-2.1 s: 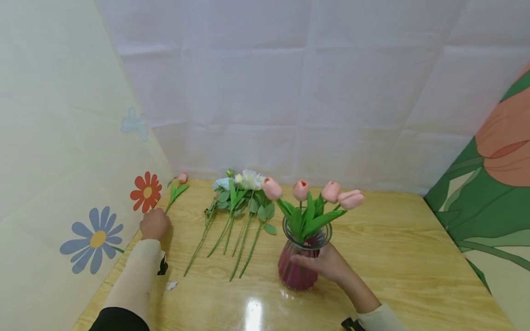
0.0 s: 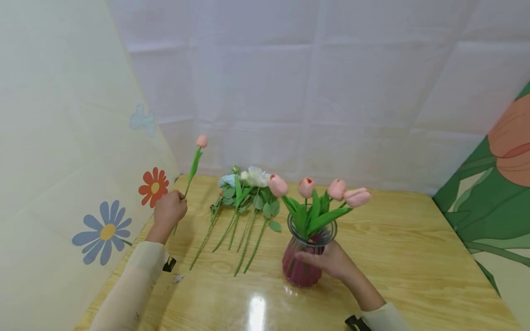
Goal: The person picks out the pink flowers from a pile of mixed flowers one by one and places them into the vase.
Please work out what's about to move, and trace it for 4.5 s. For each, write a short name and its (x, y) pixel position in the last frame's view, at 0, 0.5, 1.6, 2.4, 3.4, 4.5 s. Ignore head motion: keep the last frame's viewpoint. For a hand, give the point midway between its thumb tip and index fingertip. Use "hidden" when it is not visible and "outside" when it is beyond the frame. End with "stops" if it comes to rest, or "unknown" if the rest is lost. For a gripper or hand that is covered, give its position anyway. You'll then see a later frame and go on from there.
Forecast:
pink tulip with green leaves: (192, 175) (198, 167) (217, 154) (261, 146) (312, 159) (324, 230)
left hand: (195, 201) (204, 195) (234, 190) (284, 191) (323, 201) (315, 222)

